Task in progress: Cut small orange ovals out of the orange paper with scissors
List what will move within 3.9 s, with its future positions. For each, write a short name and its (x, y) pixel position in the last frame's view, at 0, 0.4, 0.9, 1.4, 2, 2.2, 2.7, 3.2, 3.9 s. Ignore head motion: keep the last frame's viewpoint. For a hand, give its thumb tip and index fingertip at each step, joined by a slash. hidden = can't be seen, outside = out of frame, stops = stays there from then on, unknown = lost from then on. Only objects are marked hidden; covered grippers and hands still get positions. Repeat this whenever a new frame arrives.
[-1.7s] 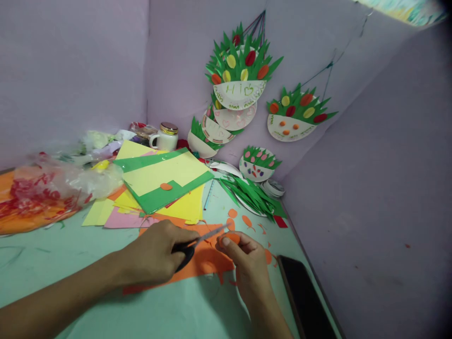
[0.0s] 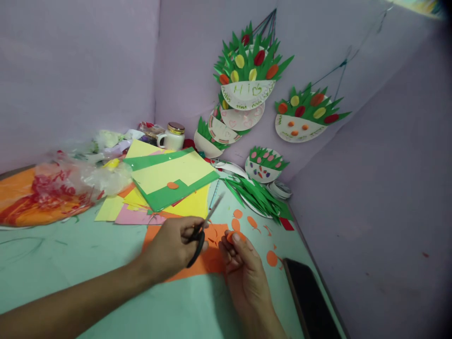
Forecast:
black-handled scissors: (201, 229) (197, 219) (201, 226) (197, 222) (195, 219) (200, 223) (194, 214) (188, 204) (174, 190)
orange paper sheet: (196, 252) (196, 252) (196, 252) (196, 252) (196, 252) (196, 252) (196, 252) (196, 252) (185, 281)
orange paper oval cutout: (232, 238) (218, 246) (219, 242) (227, 241) (212, 246) (219, 243) (284, 229) (259, 231) (254, 233)
left hand: (208, 244)/(208, 239) (207, 237)/(204, 221) (206, 245)/(208, 227) (207, 235)/(205, 221) (205, 230)/(205, 216) (207, 238)/(208, 223) unknown
right hand: (234, 235)/(233, 236) (209, 246)/(211, 251) (215, 244)/(217, 250) (224, 236)/(222, 246) (211, 244)/(214, 239) (218, 238)/(217, 243) (284, 221)/(282, 230) (256, 234)/(256, 234) (231, 247)/(235, 249)

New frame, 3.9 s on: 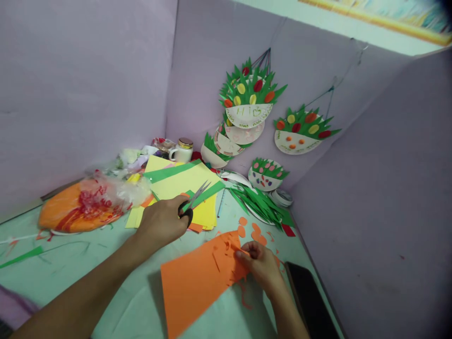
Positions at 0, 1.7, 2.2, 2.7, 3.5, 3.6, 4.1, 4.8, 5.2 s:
black-handled scissors: (191, 202) hidden hidden (215, 238) (215, 234) (215, 234) (221, 251) stops
orange paper sheet: (201, 279) (206, 240) stops
small orange paper piece: hidden (230, 252) (224, 254) (217, 263) (221, 255) (222, 254) (237, 248) (241, 246) (241, 245)
right hand: (239, 251)/(242, 252) (235, 258)/(227, 271) (226, 249)/(225, 242) (212, 259)/(215, 266) (215, 255)/(220, 266) (218, 254)/(223, 265) (238, 240)/(237, 244) stops

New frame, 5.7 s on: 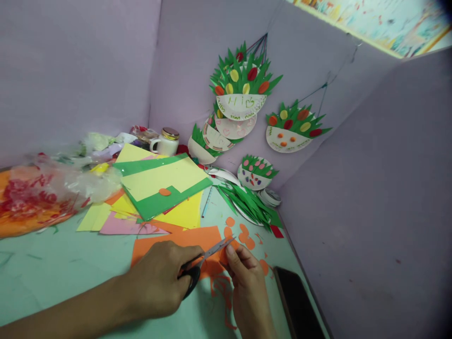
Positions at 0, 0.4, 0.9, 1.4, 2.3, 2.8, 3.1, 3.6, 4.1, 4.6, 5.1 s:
small orange paper piece: (229, 251) (231, 250) (231, 250) (234, 249) (225, 254) (227, 254) (228, 251) (230, 252) (238, 250) (240, 251) (235, 250)
left hand: (186, 273)/(187, 278) (185, 272)/(185, 275) (189, 274)/(189, 280) (196, 265)/(192, 270) (182, 274)/(188, 277) (180, 274)/(183, 279) (181, 273)/(187, 278) (182, 270)/(187, 278) (186, 272)/(191, 280) (181, 275)/(195, 279) (186, 274)/(193, 281)
right hand: (228, 245)/(223, 247) (231, 243)/(231, 247) (230, 245)/(229, 246) (234, 244)/(235, 248) (222, 249)/(221, 255) (222, 248)/(222, 252) (223, 248)/(223, 251) (225, 247)/(225, 250) (230, 247)/(231, 245) stops

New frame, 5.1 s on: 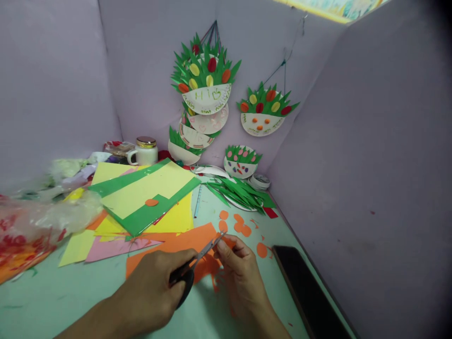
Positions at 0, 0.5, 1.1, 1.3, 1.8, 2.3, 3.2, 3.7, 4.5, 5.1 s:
black-handled scissors: (194, 262) (194, 262) (189, 258) (181, 247) (194, 264) (194, 263) (193, 262) (190, 262) (182, 246) (193, 266)
left hand: (180, 280)/(189, 285) (183, 281)/(195, 280) (183, 273)/(193, 274) (188, 258)/(188, 251) (187, 278)/(188, 280) (186, 277)/(188, 279) (183, 277)/(184, 281) (179, 280)/(181, 285) (192, 258)/(191, 249) (186, 274)/(188, 276)
right hand: (219, 242)/(219, 239) (216, 243)/(215, 241) (218, 241)/(219, 239) (218, 242)/(218, 244) (216, 244)/(213, 242) (213, 244)/(212, 239) (213, 245)/(210, 240) (212, 245)/(211, 244) (215, 242)/(218, 247) (216, 243)/(216, 245)

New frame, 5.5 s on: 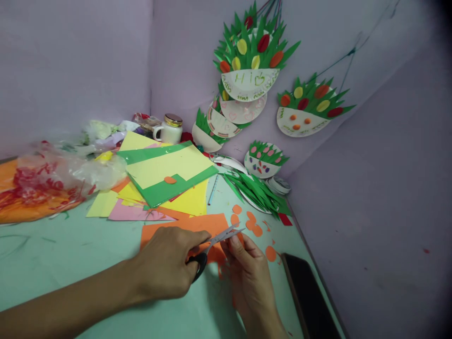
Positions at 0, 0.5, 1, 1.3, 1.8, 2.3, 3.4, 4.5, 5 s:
black-handled scissors: (205, 249) (204, 248) (204, 247) (203, 246) (201, 245) (197, 245) (203, 248) (203, 244) (195, 219)
left hand: (195, 258)/(198, 261) (190, 259)/(195, 262) (191, 259)/(200, 260) (191, 258)/(198, 261) (187, 254)/(197, 259) (184, 254)/(188, 260) (193, 259)/(198, 261) (191, 254)/(195, 258) (201, 234)/(201, 226)
right hand: (232, 235)/(228, 232) (230, 234)/(226, 231) (231, 234)/(226, 232) (231, 232)/(224, 231) (228, 235)/(224, 234) (227, 235)/(222, 234) (230, 235)/(230, 238) (234, 236)/(233, 237) (223, 240)/(226, 236)

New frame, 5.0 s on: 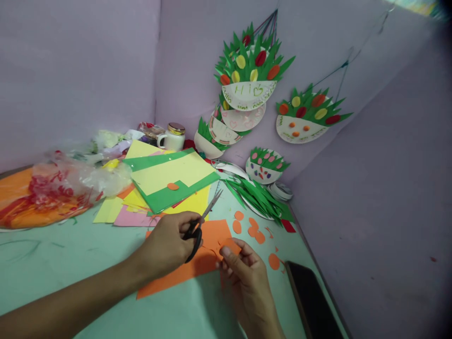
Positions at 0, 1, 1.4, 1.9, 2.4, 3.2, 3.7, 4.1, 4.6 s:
black-handled scissors: (198, 225) (209, 242) (206, 247) (213, 254) (212, 252) (207, 252) (206, 252) (206, 251) (202, 232)
small orange paper piece: (230, 250) (220, 253) (231, 249) (238, 247) (235, 245) (237, 248) (237, 247) (237, 246) (240, 244)
left hand: (204, 240)/(204, 232) (221, 259)/(215, 239) (215, 261)/(211, 251) (206, 265)/(204, 269) (203, 266)/(203, 269) (194, 262)/(195, 264) (191, 262)/(195, 268) (195, 262)/(197, 270) (202, 248)/(206, 244)
right hand: (225, 246)/(229, 242) (222, 245)/(219, 250) (231, 239)/(232, 244) (237, 238)/(235, 240) (232, 240)/(229, 241) (233, 239)/(231, 245) (232, 241)/(231, 246) (234, 238)/(232, 245) (239, 237)/(236, 245)

